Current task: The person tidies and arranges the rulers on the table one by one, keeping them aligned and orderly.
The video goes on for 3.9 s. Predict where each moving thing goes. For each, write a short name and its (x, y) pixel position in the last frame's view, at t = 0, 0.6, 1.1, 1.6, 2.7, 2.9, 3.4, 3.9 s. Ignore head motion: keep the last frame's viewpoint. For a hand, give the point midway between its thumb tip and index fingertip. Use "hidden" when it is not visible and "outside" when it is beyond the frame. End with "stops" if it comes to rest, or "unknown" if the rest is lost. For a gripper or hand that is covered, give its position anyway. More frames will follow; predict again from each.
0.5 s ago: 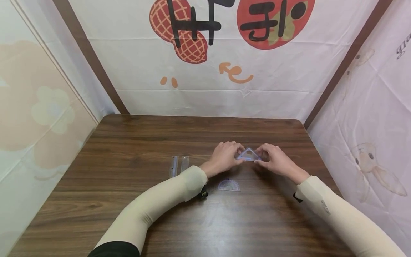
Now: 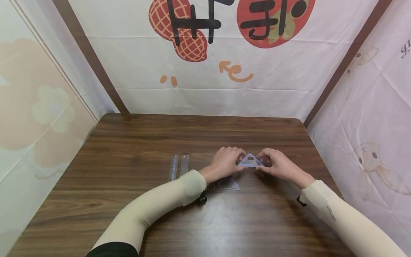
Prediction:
clear blue triangle ruler: (250, 161) (253, 170) (255, 177) (256, 181) stops
left hand: (238, 162) (241, 169) (243, 176) (243, 181) (243, 181) (243, 181) (243, 181) (238, 171)
right hand: (249, 164) (252, 172) (254, 179) (254, 183) (254, 184) (253, 183) (253, 183) (251, 178)

